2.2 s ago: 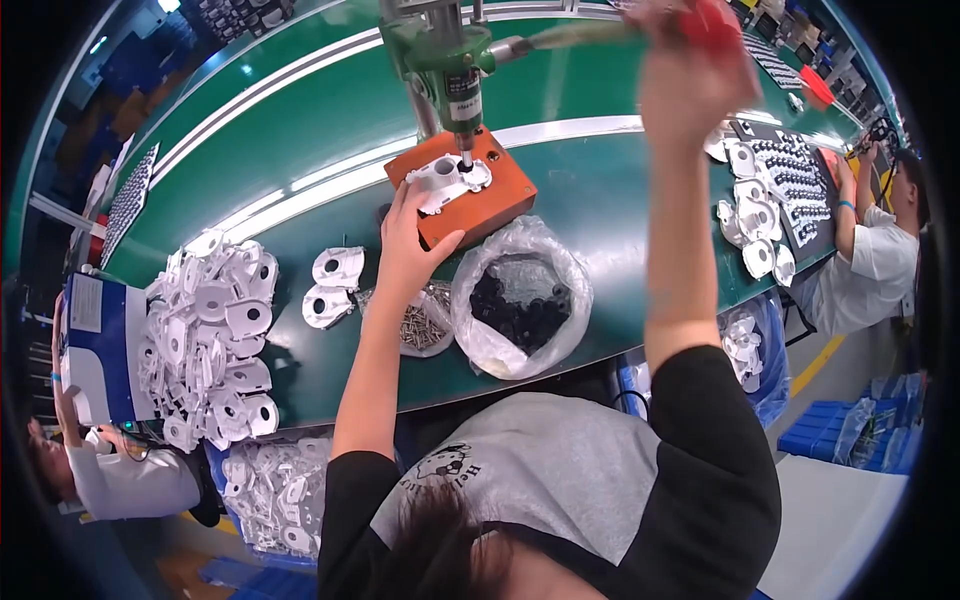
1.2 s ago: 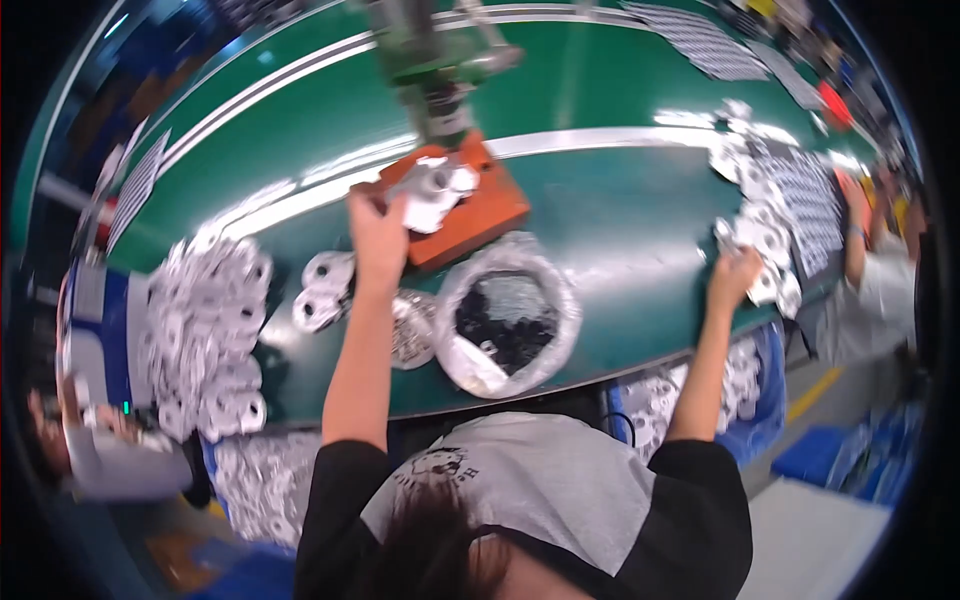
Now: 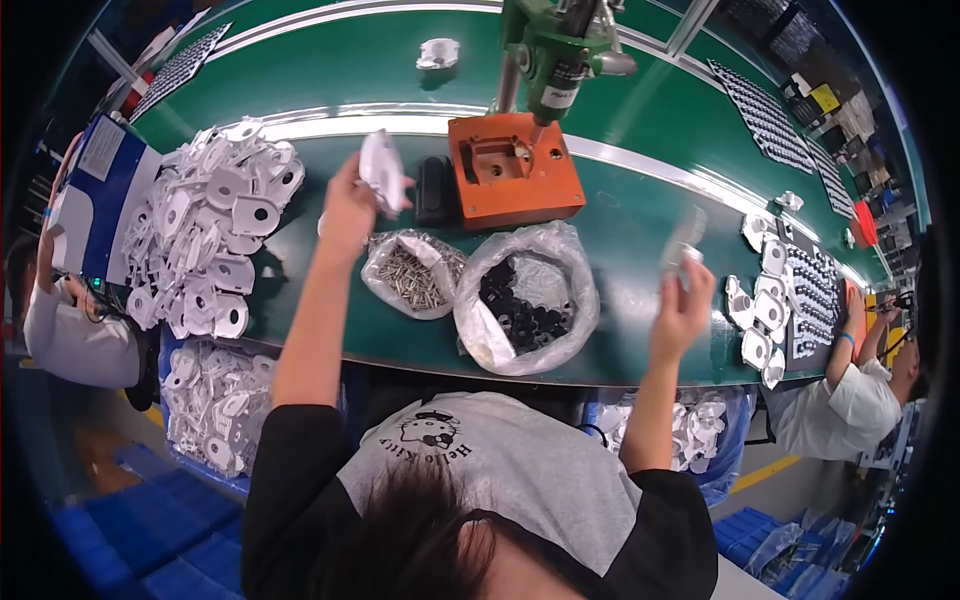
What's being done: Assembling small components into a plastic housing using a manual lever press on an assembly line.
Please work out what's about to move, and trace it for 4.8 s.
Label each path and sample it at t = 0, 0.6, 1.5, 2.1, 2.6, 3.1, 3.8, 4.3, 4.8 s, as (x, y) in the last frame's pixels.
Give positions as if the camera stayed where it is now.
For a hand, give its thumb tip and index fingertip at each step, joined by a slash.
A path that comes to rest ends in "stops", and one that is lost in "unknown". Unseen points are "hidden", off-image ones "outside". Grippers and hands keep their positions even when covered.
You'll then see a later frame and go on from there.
white plastic plate with hole: (382, 171) (453, 232) (493, 271) hidden hidden hidden hidden hidden hidden
white plastic housing with spout: (686, 246) (477, 234) (508, 263) (527, 150) (516, 154) (509, 153) (492, 149) (485, 154) (480, 154)
small black plastic bushing: hidden hidden hidden (568, 298) (584, 270) (569, 228) (535, 156) (524, 154) (524, 154)
left hand: (379, 180)/(386, 153) (492, 238)/(486, 202) (491, 290)/(493, 260) (506, 166)/(504, 155) (506, 175)/(507, 163) (507, 179)/(507, 168) (503, 195)/(517, 176) (486, 170)/(502, 165) (493, 170)/(503, 171)
right hand: (663, 275)/(682, 254) (488, 284)/(480, 255) (508, 283)/(508, 252) (570, 303)/(571, 295) (591, 276)/(578, 259) (577, 239)/(574, 223) (542, 164)/(538, 155) (525, 191)/(525, 180) (437, 278)/(429, 267)

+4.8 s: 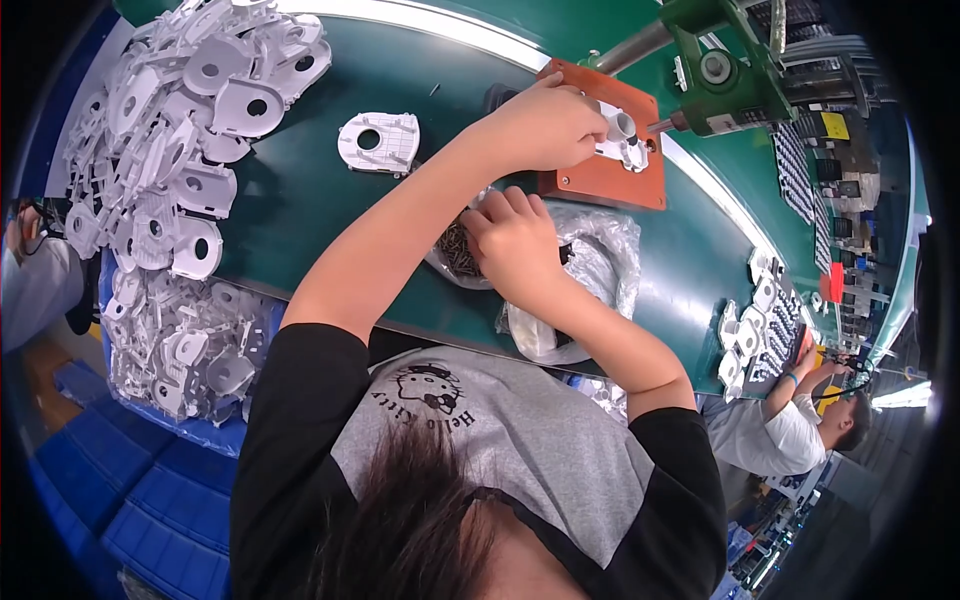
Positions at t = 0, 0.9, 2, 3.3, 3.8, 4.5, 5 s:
press lever with red grip: hidden hidden hidden (815, 83) (812, 138) (790, 235) (811, 249)
white plastic housing with spout: (617, 132) (617, 127) hidden (612, 122) (628, 125) (670, 146) (659, 163)
small metal pin: (463, 225) (639, 136) (638, 134) hidden hidden hidden hidden
left hand: (587, 137)/(593, 140) (594, 194)/(601, 144) unknown
right hand: (478, 234)/(473, 219) (643, 141)/(644, 136) (632, 135)/(639, 134) (828, 68)/(805, 51) unknown

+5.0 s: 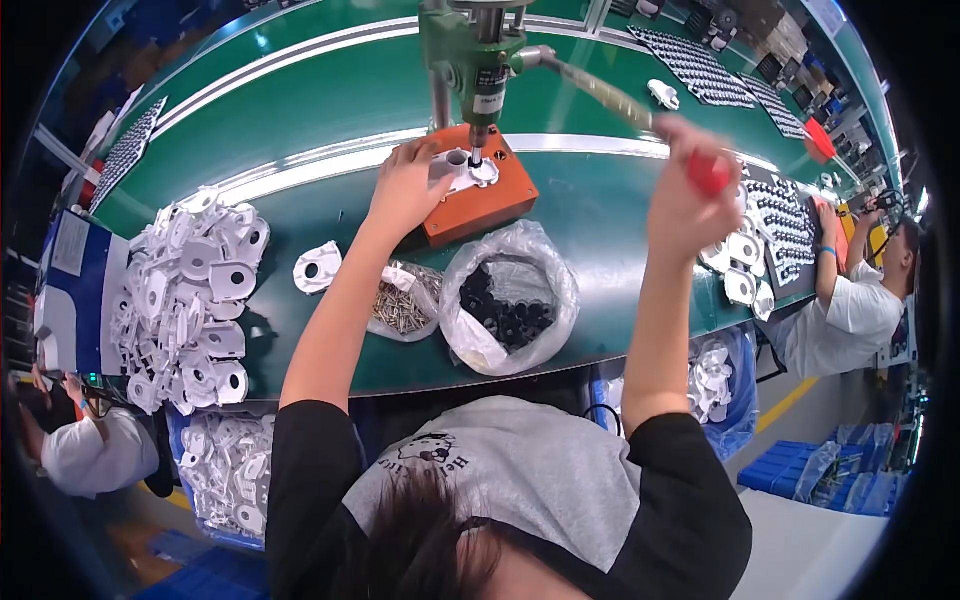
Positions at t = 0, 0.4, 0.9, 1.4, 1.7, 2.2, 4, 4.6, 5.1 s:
press lever with red grip: (638, 114) (507, 4) hidden hidden hidden hidden hidden hidden hidden
white plastic housing with spout: (459, 168) (479, 162) (369, 98) (530, 89) stops
white plastic plate with hole: hidden hidden hidden (186, 232) (195, 240) (426, 236) (453, 288) hidden hidden
white plastic housing with spout: (711, 249) (711, 249) (705, 240) (659, 231) (627, 227) (473, 242) (479, 279) (478, 260) (486, 242)
left hand: (453, 178)/(439, 141) (449, 158)/(451, 139) (389, 121)/(381, 103) (200, 243)/(195, 220) (189, 240)/(183, 233) (411, 279)/(399, 262) (457, 334)/(441, 303) (452, 280)/(424, 256) (460, 265)/(458, 247)
right hand: (728, 176)/(703, 144) outside (697, 246)/(714, 226) (667, 240)/(671, 219) (636, 230)/(642, 219) (499, 221)/(492, 222) (505, 244)/(488, 233) (511, 238)/(503, 238) (523, 242)/(510, 225)

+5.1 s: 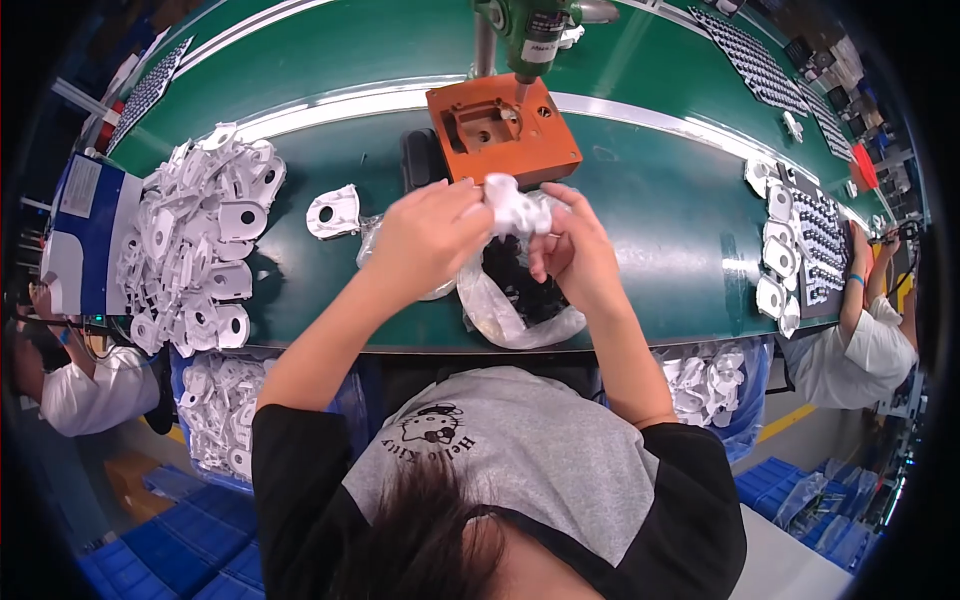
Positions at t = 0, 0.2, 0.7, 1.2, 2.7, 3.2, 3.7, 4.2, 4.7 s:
white plastic housing with spout: (513, 207) (495, 113) stops
small black plastic bushing: hidden hidden (575, 276) (582, 255) (516, 119) stops
small metal pin: hidden hidden hidden hidden hidden hidden (408, 240) (508, 170) (529, 112)
left hand: (481, 228)/(481, 209) (476, 136)/(473, 129) (490, 142)/(485, 134) (496, 173)/(487, 131) (484, 156)/(492, 136) (469, 140)/(494, 129) (473, 142)/(498, 126) (505, 175)/(491, 133) (510, 180)/(494, 138)
right hand: (553, 211)/(542, 190) (579, 234)/(577, 213) (578, 283)/(577, 273) (591, 272)/(577, 245) (528, 134)/(518, 118) (451, 222)/(440, 213) (414, 244)/(405, 230) (512, 168)/(511, 163) (535, 113)/(539, 111)

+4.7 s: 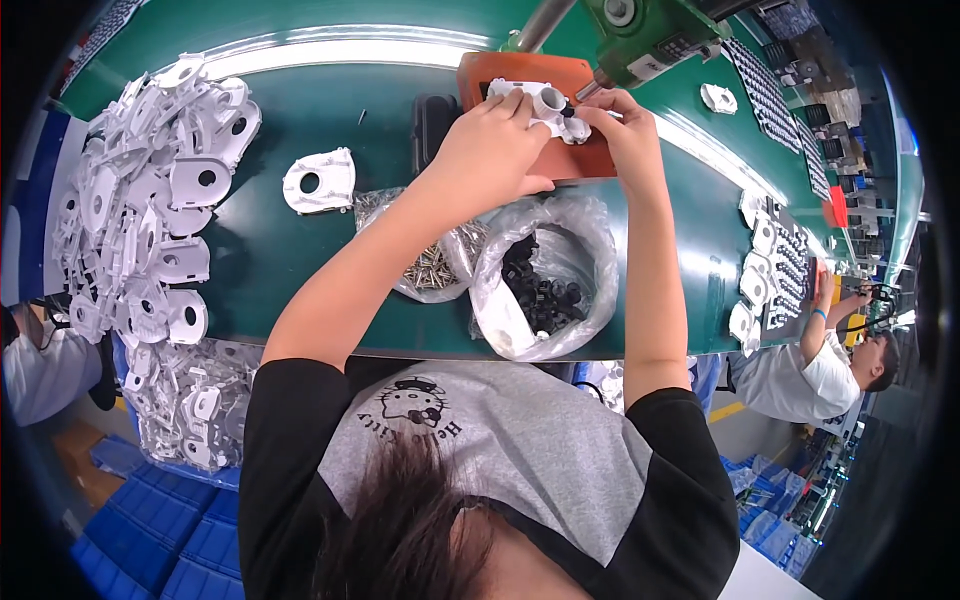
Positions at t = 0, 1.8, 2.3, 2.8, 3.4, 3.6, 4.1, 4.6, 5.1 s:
press lever with red grip: hidden hidden (742, 165) (732, 58) outside hidden hidden hidden hidden
white plastic housing with spout: (545, 108) (564, 67) (660, 96) (721, 172) (695, 165) (656, 142) outside stops
white plastic plate with hole: hidden hidden hidden hidden hidden hidden hidden (164, 136) (499, 183)
white plastic housing with spout: (742, 324) (742, 324) (742, 324) (742, 324) (740, 315) (730, 312) (711, 310) (671, 244) (574, 256)
small black plastic bushing: (569, 111) (569, 111) (569, 111) (569, 111) (550, 101) hidden hidden hidden hidden
left hand: (542, 178)/(536, 127) (538, 186)/(541, 132) (533, 180)/(537, 126) (532, 176)/(529, 116) (511, 119)/(511, 77) (492, 78)/(483, 65) (364, 53)/(354, 7) (186, 156)/(183, 140) (476, 213)/(451, 187)

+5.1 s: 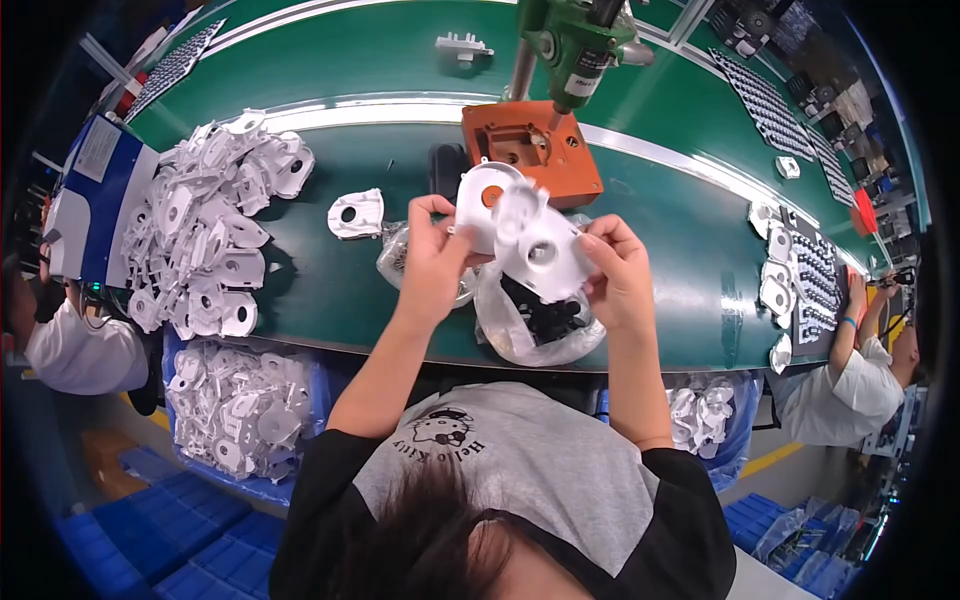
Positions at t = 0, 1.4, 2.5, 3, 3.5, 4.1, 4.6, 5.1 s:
white plastic plate with hole: (486, 201) (516, 245) hidden hidden hidden hidden hidden hidden
white plastic housing with spout: (540, 244) (546, 242) (552, 151) (541, 144) (529, 141) (524, 137) (516, 136) (515, 136)
small black plastic bushing: hidden hidden (573, 305) (578, 303) (604, 223) (558, 140) (555, 144) hidden
left hand: (469, 225)/(451, 207) (505, 246)/(502, 229) (509, 121)/(500, 108) (527, 203)/(516, 154) (527, 208)/(520, 156) (521, 208)/(514, 152) stops
right hand: (584, 239)/(591, 235) (542, 265)/(538, 244) (574, 309)/(574, 292) (575, 312)/(581, 298) (606, 232)/(601, 217) (563, 137)/(566, 129) (557, 149)/(559, 142) (556, 163)/(554, 150)

